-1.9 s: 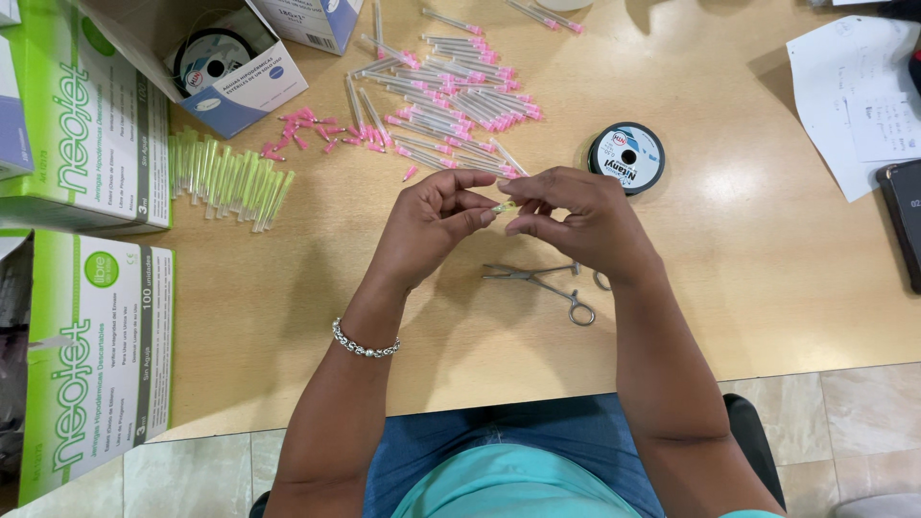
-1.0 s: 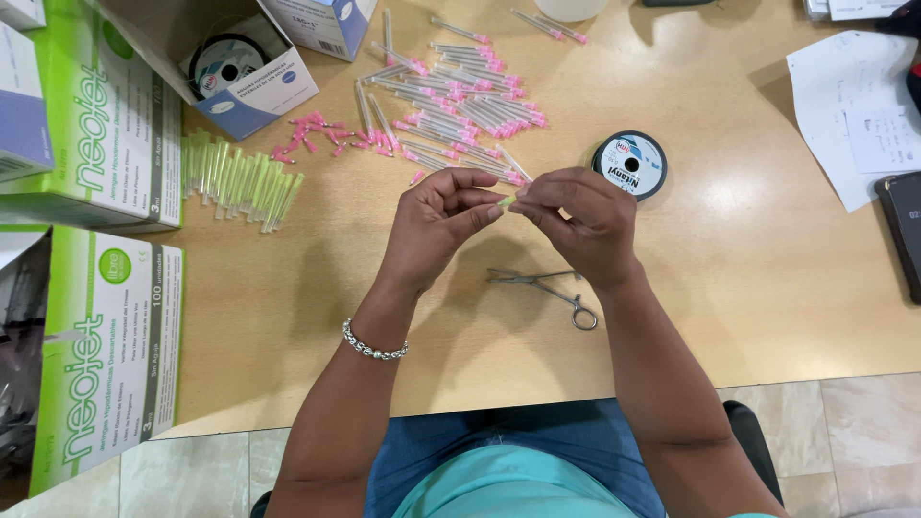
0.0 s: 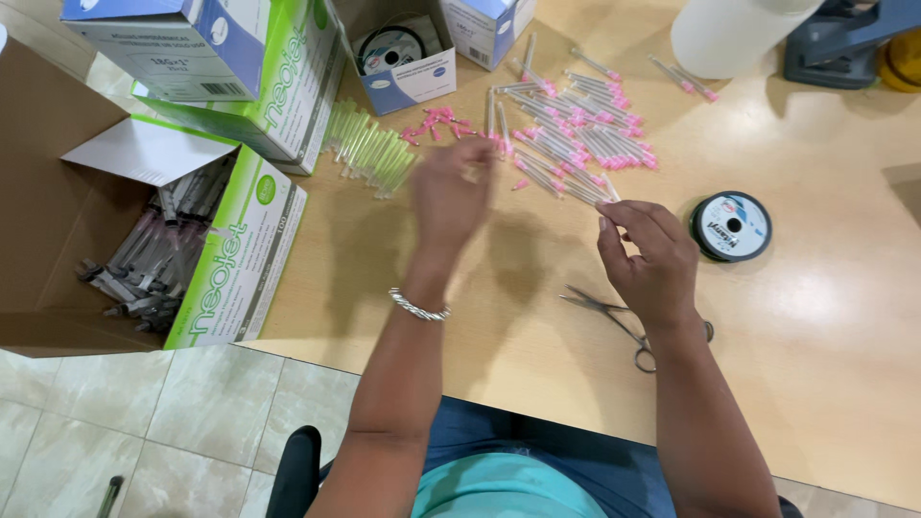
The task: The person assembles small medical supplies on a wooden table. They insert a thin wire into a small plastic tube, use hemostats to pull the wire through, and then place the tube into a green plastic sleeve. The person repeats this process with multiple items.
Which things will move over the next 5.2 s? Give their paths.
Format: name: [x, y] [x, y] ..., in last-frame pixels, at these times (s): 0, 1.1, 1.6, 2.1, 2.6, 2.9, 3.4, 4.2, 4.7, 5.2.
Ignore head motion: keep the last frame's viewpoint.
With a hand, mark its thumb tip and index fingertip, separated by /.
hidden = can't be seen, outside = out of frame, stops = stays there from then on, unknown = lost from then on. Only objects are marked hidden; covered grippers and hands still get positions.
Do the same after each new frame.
needle with pink hub: [544, 181] hidden [559, 193] [528, 168] [542, 170] [566, 224] [691, 321] [676, 261] [667, 230] [636, 222]
clear needle cap: [535, 174] hidden [546, 190] [516, 146] [521, 144] [558, 187] [634, 273] hidden hidden hidden
left hand: [494, 164]/[503, 150] [559, 196]/[558, 194] [531, 188]/[537, 185] [519, 160]/[519, 146] [534, 161]/[513, 115] [548, 205]/[534, 157] [648, 289]/[616, 267] [581, 237]/[591, 239] [515, 199]/[530, 188] [517, 205]/[518, 183]
right hand: [607, 214]/[601, 208] [613, 218]/[612, 214] [607, 222]/[605, 220] [597, 230]/[593, 225] [544, 248]/[549, 209] [695, 254]/[751, 209] [671, 280]/[650, 300] [605, 217]/[613, 239] [649, 206]/[646, 231] [611, 225]/[626, 218]

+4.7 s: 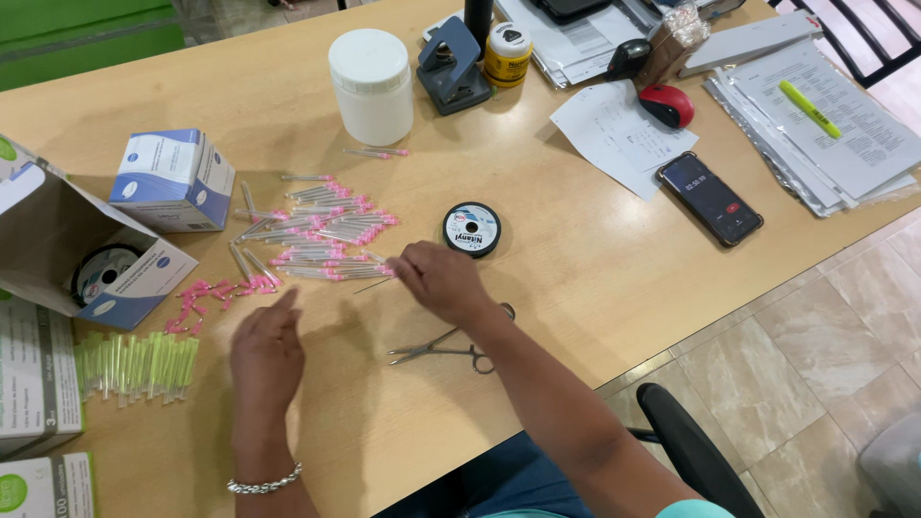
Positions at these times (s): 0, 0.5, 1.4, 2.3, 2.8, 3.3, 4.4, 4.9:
needle with pink hub: [377, 283] [364, 287] [352, 305] stops
spool of green nylon line: [471, 229] [471, 229] [456, 229] [428, 276] [455, 271] [470, 280] [608, 261] [530, 247]
left hand: [295, 319]/[301, 303] [311, 319]/[300, 302] [352, 317]/[347, 292] [401, 285]/[401, 263] [423, 311]/[415, 284] [322, 267]/[334, 258] unknown
right hand: [387, 262]/[408, 277] [382, 288]/[393, 274] [467, 250]/[464, 173] [418, 315]/[450, 212] [457, 287]/[480, 231] [476, 291]/[498, 249] [617, 234]/[607, 226] [519, 220]/[514, 199]

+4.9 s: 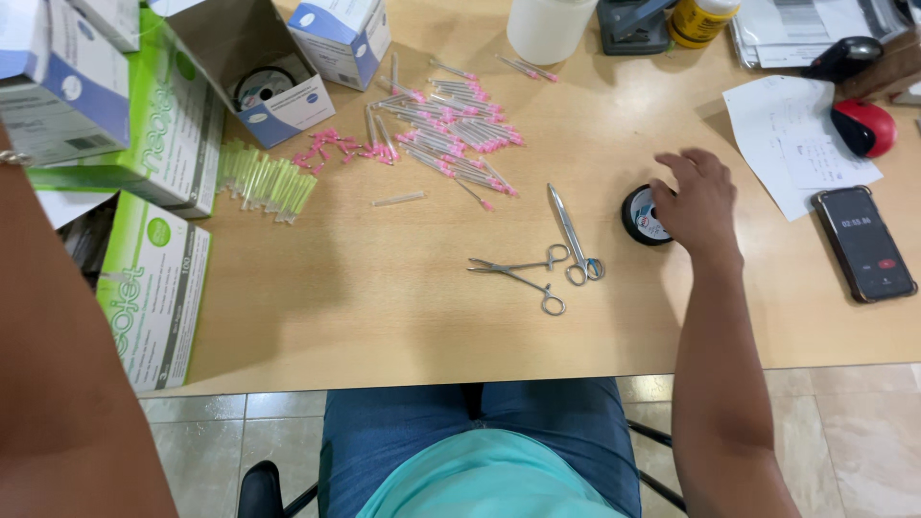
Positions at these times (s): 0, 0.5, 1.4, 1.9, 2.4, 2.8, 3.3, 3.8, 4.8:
steel scissors: [573, 237] [573, 237] [577, 222] [593, 239] [571, 258] [578, 229] [589, 236] [555, 211] [555, 211]
length of green nylon thread: hidden hidden [545, 202] [545, 203] [538, 197] [533, 198] [539, 216] [545, 238] hidden
right hand: [650, 183]/[655, 160] [575, 193]/[561, 189] [581, 275]/[588, 253] [618, 289]/[622, 276] [583, 281]/[564, 303] [565, 250]/[565, 268] [608, 270]/[616, 265] [554, 242]/[557, 225] [632, 78]/[664, 82]

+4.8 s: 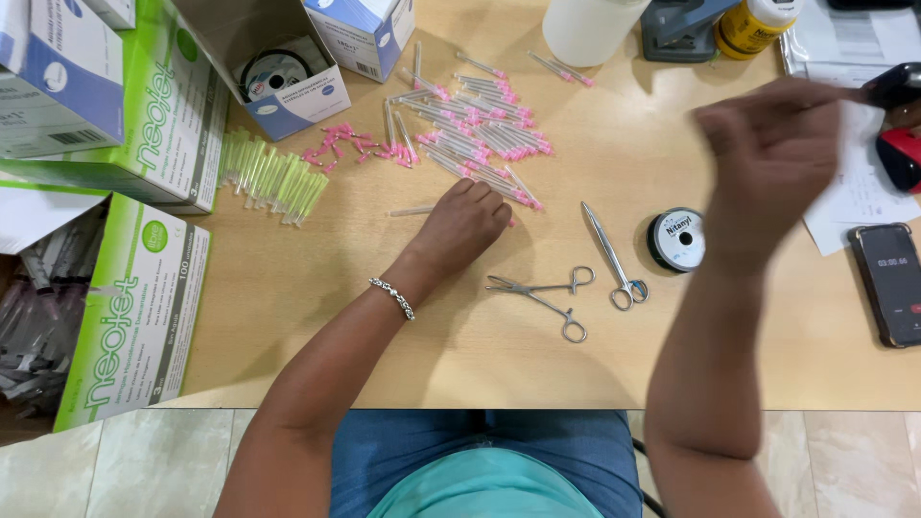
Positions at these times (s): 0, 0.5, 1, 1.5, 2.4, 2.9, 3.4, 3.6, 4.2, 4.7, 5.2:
needle with pink hub: [509, 220] [481, 164] [453, 160] [458, 161] [466, 168] [462, 165] [449, 158] [438, 154] [468, 167] [460, 163] [506, 195]
length of green nylon thread: hidden hidden [520, 191] [509, 197] [527, 183] [532, 172] [512, 177] [506, 177] [516, 172] [507, 182] [504, 227]
left hand: [505, 215]/[492, 221] [480, 175]/[478, 164] [464, 167]/[457, 144] [470, 172]/[460, 144] [477, 175]/[457, 149] [472, 174]/[448, 145] [459, 167]/[433, 137] [447, 162]/[422, 136] [477, 177]/[453, 146] [470, 173]/[454, 156] [512, 210]/[509, 172]
right hand: [703, 104]/[739, 112] [552, 170]/[556, 162] [516, 195]/[522, 188] [515, 202]/[516, 201] [517, 202]/[515, 203] [503, 201]/[513, 181] [499, 210]/[521, 183] [495, 211]/[514, 191] [496, 209]/[513, 198] [499, 218]/[517, 195] [503, 213]/[531, 174]

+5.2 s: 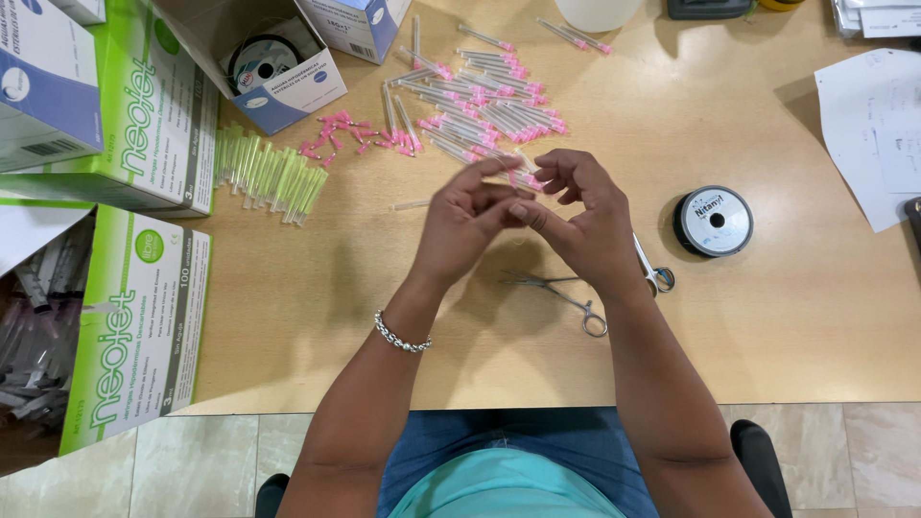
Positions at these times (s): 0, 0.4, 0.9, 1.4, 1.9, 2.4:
needle with pink hub: [515, 187] [517, 192] [521, 195] [535, 204] [533, 208] [526, 205]
length of green nylon thread: [514, 222] [513, 258] [514, 269] [515, 281] [508, 291] [505, 285]
left hand: [522, 202]/[518, 161] [523, 207]/[520, 164] [525, 210]/[520, 169] [535, 227]/[538, 190] [534, 225]/[539, 187] [528, 216]/[531, 180]
right hand: [511, 208]/[542, 163] [709, 138]/[708, 137] [569, 165]/[584, 136] [545, 182]/[550, 166] [683, 121]/[683, 119] [604, 171]/[597, 156]

